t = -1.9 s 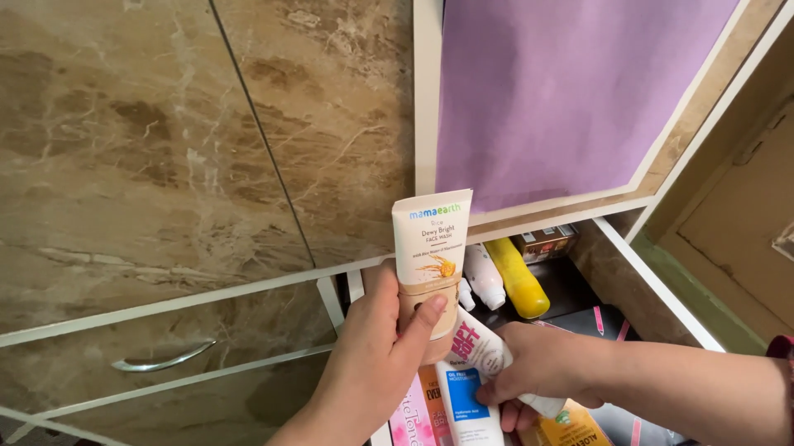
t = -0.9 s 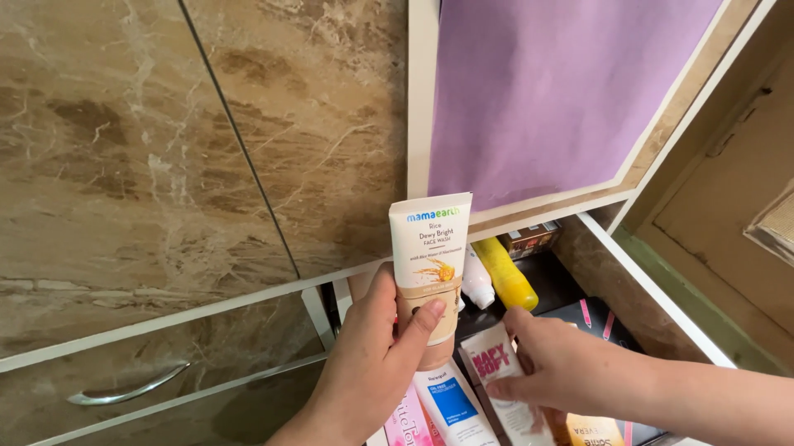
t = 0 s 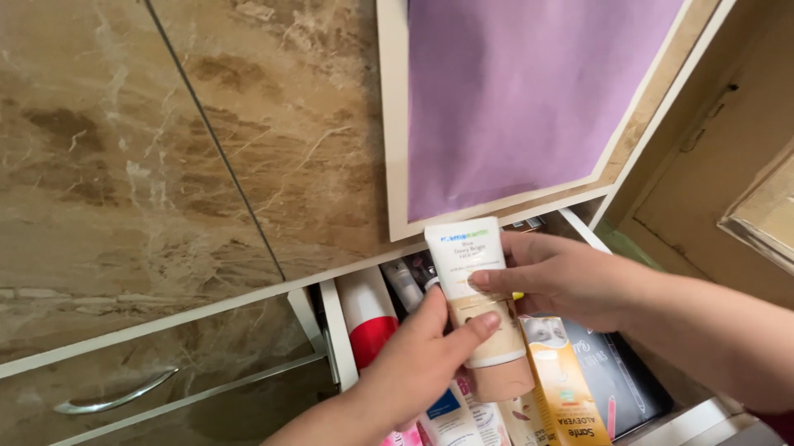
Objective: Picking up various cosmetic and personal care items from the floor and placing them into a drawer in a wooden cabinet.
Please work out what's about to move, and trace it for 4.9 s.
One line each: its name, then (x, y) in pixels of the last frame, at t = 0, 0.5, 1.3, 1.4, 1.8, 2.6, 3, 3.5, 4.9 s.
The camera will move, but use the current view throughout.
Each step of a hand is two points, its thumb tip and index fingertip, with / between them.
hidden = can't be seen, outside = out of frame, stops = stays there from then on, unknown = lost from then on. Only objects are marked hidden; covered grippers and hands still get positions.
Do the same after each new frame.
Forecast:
cream Mamaearth face wash tube: (480, 310) (510, 355) (529, 387) (513, 388) stops
left hand: (492, 314)/(486, 295) outside/(480, 383) (525, 413)/(500, 295) (535, 406)/(502, 285) (537, 433)/(516, 347) outside/(477, 390) outside outside outside
right hand: (476, 284)/(457, 277) (489, 335)/(482, 263) (502, 343)/(493, 319) (537, 334)/(518, 282) (566, 390)/(526, 322) outside/(456, 369) outside outside outside

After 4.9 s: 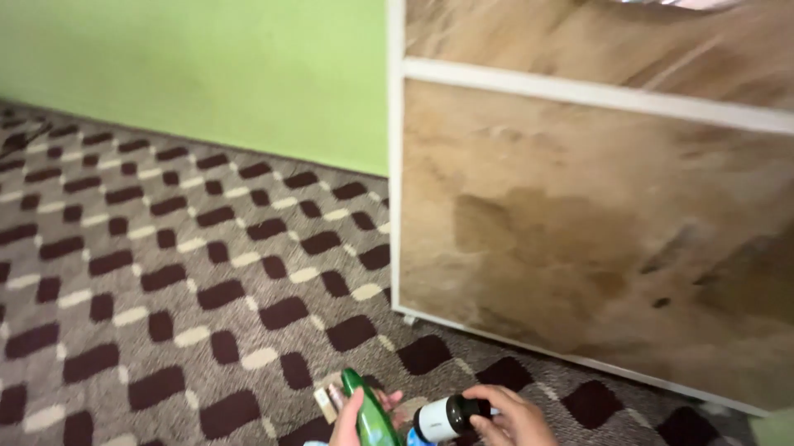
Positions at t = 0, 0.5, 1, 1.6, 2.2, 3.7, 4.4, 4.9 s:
green plastic bottle: (371, 415) hidden hidden hidden outside outside stops
dark bottle with white label: (447, 418) outside hidden hidden hidden outside outside outside
left hand: (369, 400)/(381, 393) outside unknown
right hand: (470, 418)/(464, 398) outside/(650, 435) unknown

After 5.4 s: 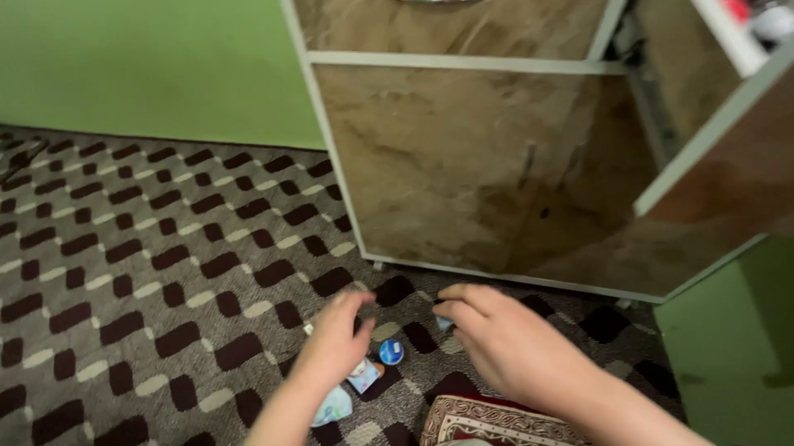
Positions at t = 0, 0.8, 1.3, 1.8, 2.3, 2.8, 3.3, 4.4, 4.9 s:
small round jar with blue lid: (391, 353) (391, 353) (388, 352) (394, 332) (351, 184) outside outside outside outside
small white tube with pink end: (444, 321) (436, 316) (444, 362) (417, 325) (382, 197) outside outside outside outside
right hand: (460, 329)/(439, 308) (453, 333)/(439, 319) (458, 378)/(451, 362) (431, 323)/(416, 318) (376, 202)/(378, 207) outside outside outside outside

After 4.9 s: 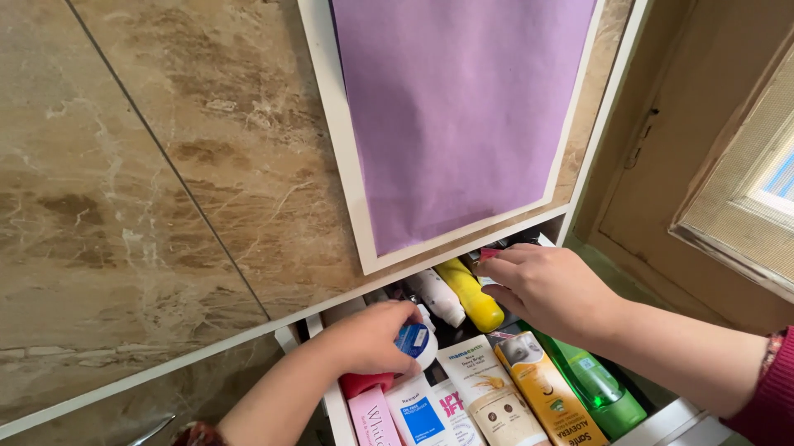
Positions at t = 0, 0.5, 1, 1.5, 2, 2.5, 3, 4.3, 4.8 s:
left hand: (415, 371)/(419, 326) (390, 370)/(419, 339) (419, 369)/(412, 300) outside/(364, 386) outside outside outside outside outside
right hand: (487, 290)/(478, 270) (483, 304)/(482, 293) (461, 373)/(434, 326) outside/(371, 409) outside outside outside outside outside

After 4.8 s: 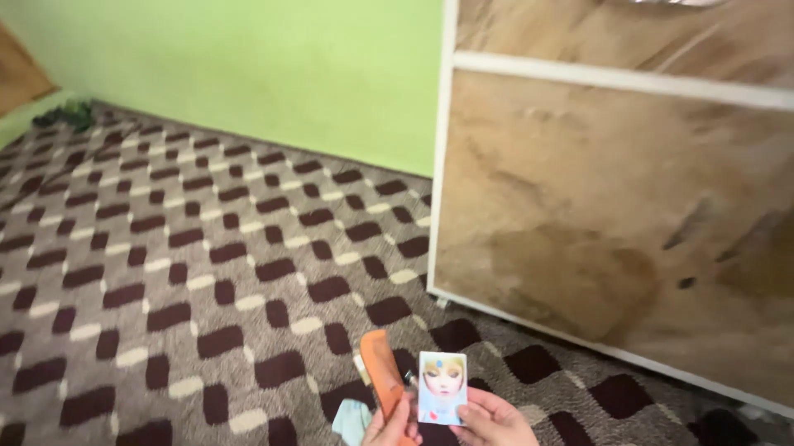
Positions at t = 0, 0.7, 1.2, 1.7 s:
orange-brown wooden comb: (386, 382) (670, 125) outside outside
small flat case with doll face picture: (442, 388) outside hidden hidden
left hand: (406, 402)/(415, 397) outside outside outside
right hand: (461, 411)/(457, 393) outside unknown

